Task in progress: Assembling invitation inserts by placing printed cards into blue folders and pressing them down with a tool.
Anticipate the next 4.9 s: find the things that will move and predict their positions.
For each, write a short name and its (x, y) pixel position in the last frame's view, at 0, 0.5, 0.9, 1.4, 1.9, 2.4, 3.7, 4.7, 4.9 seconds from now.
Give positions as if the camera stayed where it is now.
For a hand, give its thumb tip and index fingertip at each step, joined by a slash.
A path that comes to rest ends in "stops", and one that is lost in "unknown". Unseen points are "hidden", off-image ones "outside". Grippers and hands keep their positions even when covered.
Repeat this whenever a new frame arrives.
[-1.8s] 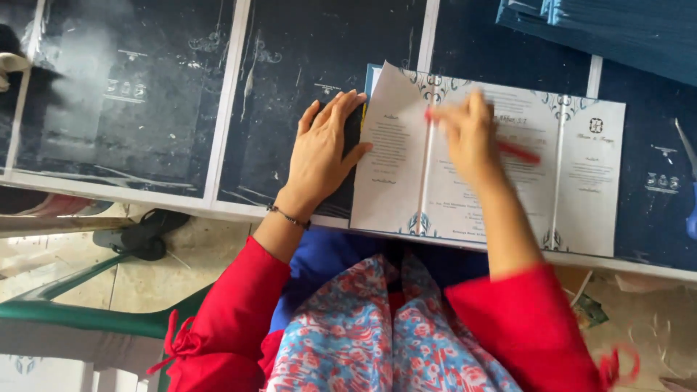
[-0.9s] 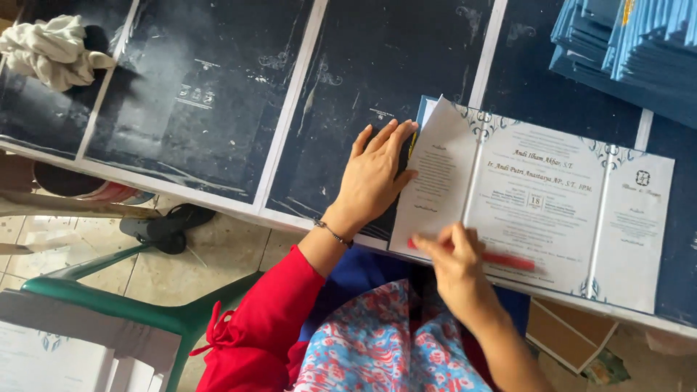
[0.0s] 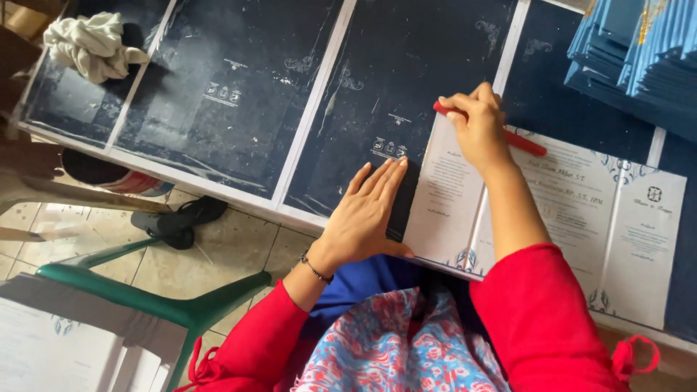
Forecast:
red pen-shaped pressing tool: (495, 131) (488, 154) (611, 153) (596, 147) (467, 146) hidden (586, 283) (563, 284) (551, 255)
left hand: (415, 267)/(405, 160) (409, 254)/(418, 166) (411, 254)/(419, 170) (413, 249)/(422, 170) (414, 266)/(417, 164) (382, 264)/(437, 182) (496, 267)/(511, 207) (428, 179)/(431, 140) (422, 176)/(424, 140)
right hand: (448, 119)/(441, 113) (437, 134)/(437, 140) (598, 160)/(604, 150) (596, 155)/(591, 160) (467, 115)/(464, 97) (398, 251)/(393, 243) (585, 285)/(599, 267) (576, 261)/(585, 237) (429, 240)/(430, 213)

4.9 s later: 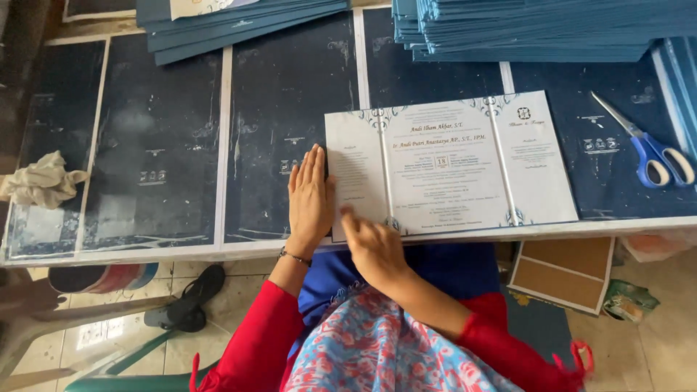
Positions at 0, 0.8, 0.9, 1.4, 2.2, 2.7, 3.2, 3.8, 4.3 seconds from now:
red pen-shaped pressing tool: (470, 197) (384, 117) (385, 132) (375, 114) (490, 172) (569, 213) (605, 287) (620, 239) (618, 233)
white printed invitation card in blue folder: (446, 167) (446, 167) (446, 167) (446, 167) (446, 167) (446, 167) (467, 197) outside outside
left hand: (332, 179)/(320, 150) (340, 188)/(326, 157) (340, 188)/(326, 157) (333, 183)/(326, 159) (313, 174)/(307, 148) (363, 203)/(329, 157) (365, 204)/(349, 153) (371, 202)/(352, 148) (372, 201)/(353, 148)
right hand: (359, 227)/(350, 205) (393, 124)/(379, 116) (394, 140)/(378, 133) (382, 125)/(367, 113) (340, 175)/(340, 179) (562, 228)/(565, 202) (603, 260)/(604, 245) (586, 209)/(574, 195) (580, 203)/(569, 188)

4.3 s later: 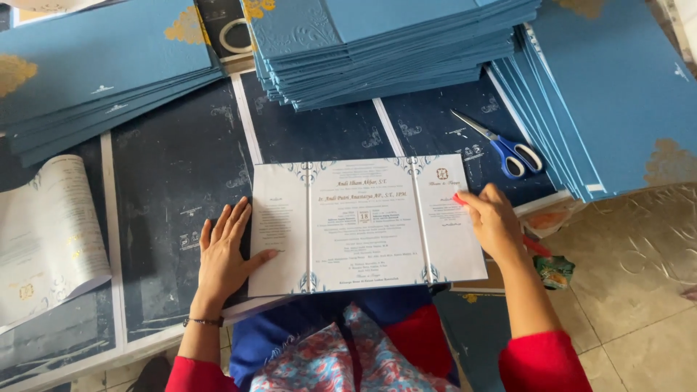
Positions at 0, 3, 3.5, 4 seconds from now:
red pen-shaped pressing tool: (503, 226) (611, 290) (553, 297) (500, 292)
right hand: (469, 208)/(457, 197) (582, 283)/(582, 285) (531, 259)/(537, 296) (513, 242)/(490, 264)

